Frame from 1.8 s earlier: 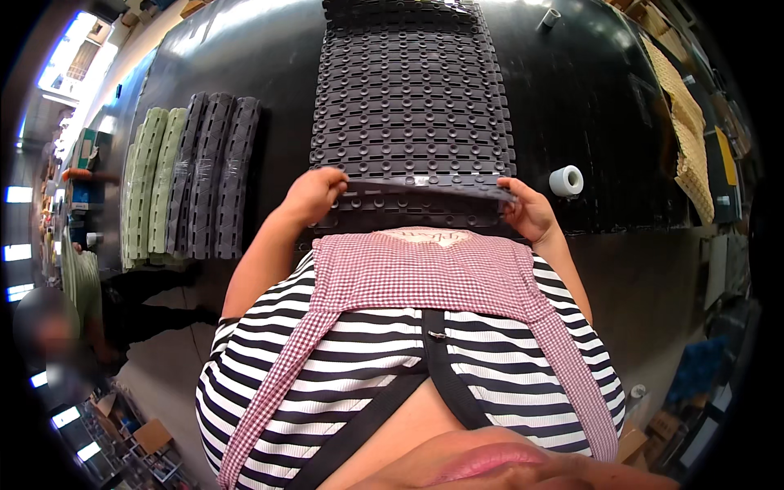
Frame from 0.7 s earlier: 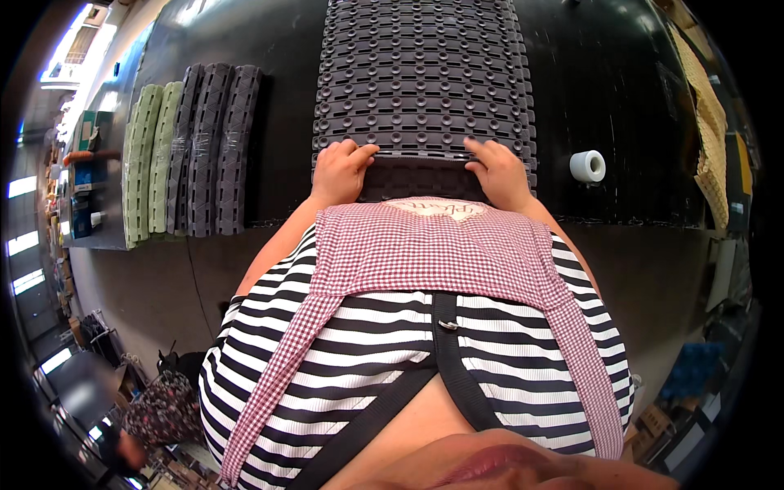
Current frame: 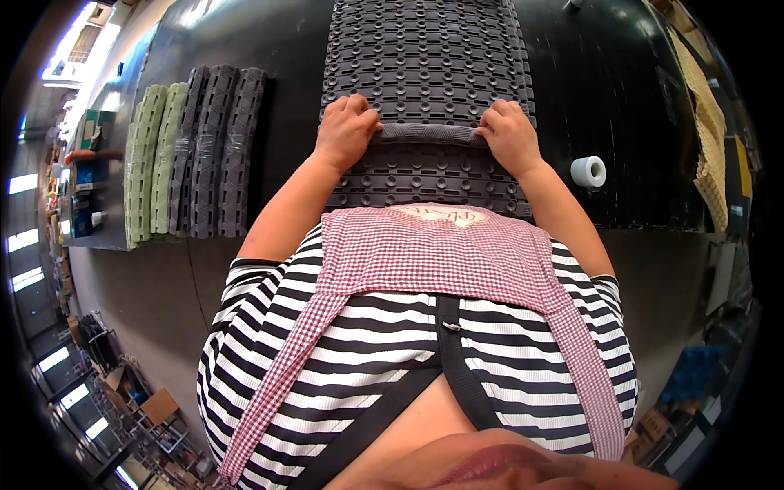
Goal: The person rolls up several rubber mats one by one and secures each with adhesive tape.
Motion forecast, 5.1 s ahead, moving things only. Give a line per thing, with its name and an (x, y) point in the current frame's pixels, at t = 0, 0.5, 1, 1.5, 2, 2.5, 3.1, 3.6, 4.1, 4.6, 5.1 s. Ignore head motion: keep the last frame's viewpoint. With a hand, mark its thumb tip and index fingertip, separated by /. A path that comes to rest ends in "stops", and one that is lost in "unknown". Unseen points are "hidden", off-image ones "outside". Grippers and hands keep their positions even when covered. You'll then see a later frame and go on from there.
dark gray rubber mat: (428, 80) (417, 69) (424, 46) (429, 41) (415, 98) (419, 63) (426, 38) (427, 114) (433, 114) (432, 122) (427, 125)
roll of clear tape: (588, 173) (588, 173) (588, 173) (588, 173) (588, 173) (588, 173) (588, 173) (588, 173) (588, 173) (591, 154) (449, 108)
left hand: (379, 125)/(375, 120) (415, 112)/(393, 73) (414, 48)/(404, 43) (398, 70)/(403, 45) (415, 140)/(411, 102) (419, 93)/(417, 72) (413, 62)/(422, 33) (426, 140)/(433, 101) (428, 138)/(442, 100) (423, 147)/(445, 115) (434, 137)/(416, 81)
right hand: (480, 129)/(483, 121) (460, 112)/(470, 74) (457, 90)/(465, 60) (463, 70)/(466, 50) (471, 132)/(474, 108) (442, 96)/(442, 57) (456, 63)/(443, 31) (450, 137)/(450, 103) (573, 107)/(575, 88) (590, 148)/(589, 139) (443, 100)/(440, 96)

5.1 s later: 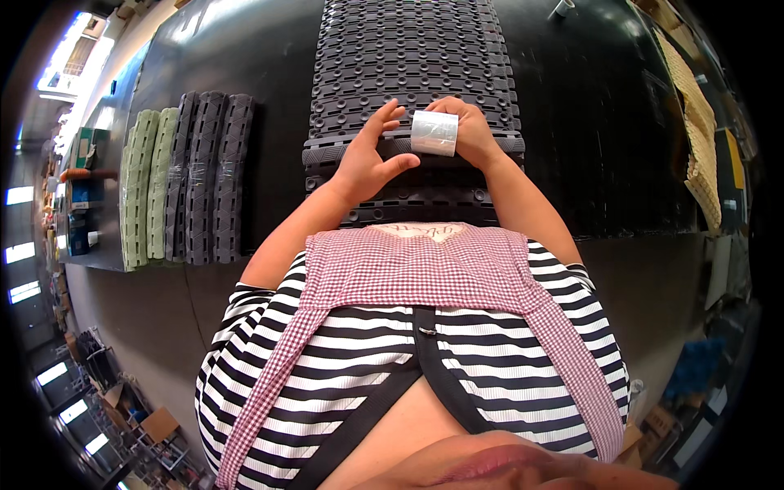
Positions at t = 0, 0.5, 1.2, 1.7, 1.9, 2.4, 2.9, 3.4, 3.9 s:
dark gray rubber mat: (413, 149) (418, 147) (408, 121) (409, 67) (405, 47) (408, 70) (407, 76) (399, 32) (395, 27)
roll of clear tape: (434, 134) (421, 162) (418, 82) (404, 75) (409, 25) (423, 107) (416, 77) (405, 46) (456, 119)
left hand: (419, 162)/(400, 106) (428, 114)/(424, 108) (390, 164)/(395, 123) (380, 73)/(388, 46) (382, 61)/(390, 43) (392, 95)/(397, 64) (378, 70)/(380, 60) (395, 50)/(394, 23) (412, 46)/(406, 19)
right hand: (429, 123)/(426, 118) (415, 150)/(428, 96) (413, 85)/(410, 62) (404, 74)/(399, 61) (406, 32)/(404, 31) (419, 108)/(412, 84) (410, 83)/(406, 70) (406, 43)/(399, 36) (458, 115)/(440, 102)

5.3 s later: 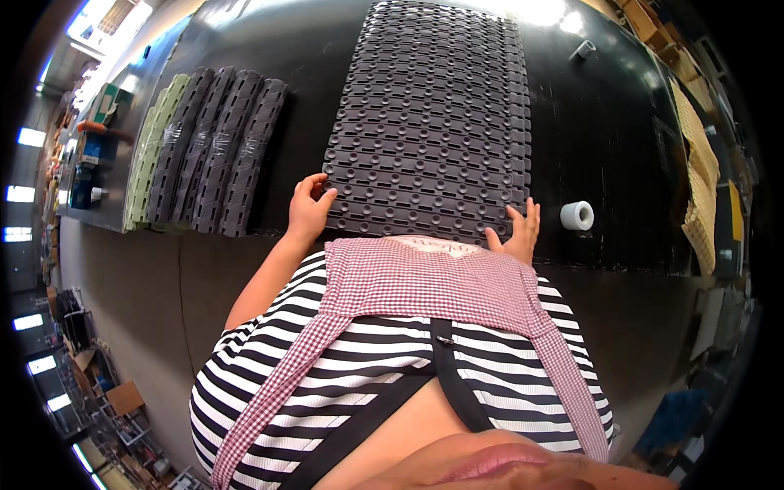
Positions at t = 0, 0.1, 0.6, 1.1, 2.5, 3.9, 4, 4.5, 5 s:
dark gray rubber mat: (431, 122) (436, 126) (440, 124) (434, 146) (432, 116) (436, 88) (429, 125) (430, 105) (438, 76)
left hand: (336, 194)/(323, 172) (341, 200)/(331, 172) (345, 152)/(342, 136) (368, 207)/(373, 192) (383, 186)/(382, 154) (420, 152)/(419, 124) (417, 189)/(419, 158) (438, 105)/(436, 87) (446, 118)/(458, 85)
right hand: (487, 233)/(512, 204) (489, 231)/(508, 198) (513, 178)/(503, 164) (469, 221)/(470, 208) (471, 199)/(480, 169) (475, 154)/(482, 133) (474, 195)/(480, 169) (467, 160)/(468, 134) (463, 111)/(474, 79)

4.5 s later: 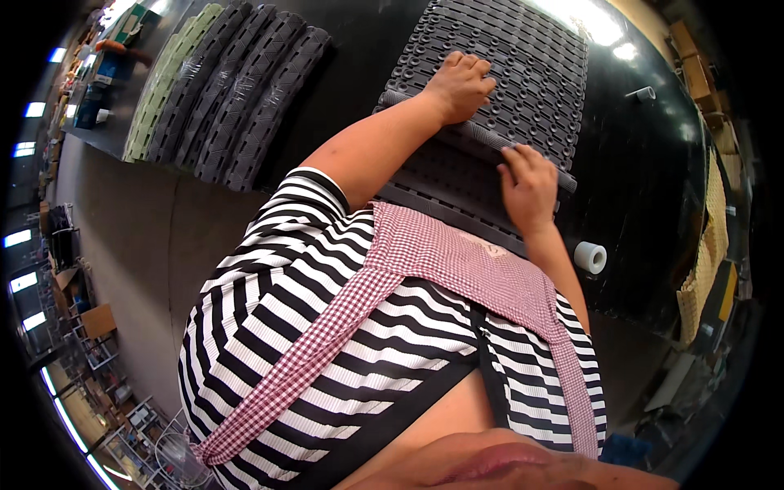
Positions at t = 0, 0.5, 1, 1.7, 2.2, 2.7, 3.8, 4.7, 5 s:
dark gray rubber mat: (492, 113) (500, 87) (501, 114) (466, 170) (473, 173) (481, 144) (479, 149) (472, 160) (482, 133)
roll of clear tape: (590, 257) (590, 257) (590, 257) (590, 257) (590, 257) (590, 257) (515, 151) (466, 197) (504, 108)
left hand: (491, 105)/(493, 86) (492, 119)/(515, 89) (476, 142)/(501, 105) (379, 147)/(364, 122) (394, 162)/(393, 125) (458, 168)/(490, 131) (465, 173)/(488, 134) (463, 135)/(462, 113) (447, 154)/(465, 127)
right hand: (504, 171)/(514, 145) (513, 118)/(533, 89) (515, 151)/(518, 117) (531, 227)/(555, 208) (534, 216)/(561, 202) (599, 194)/(612, 183) (515, 140)/(508, 131) (471, 174)/(503, 129) (502, 101)/(500, 87)

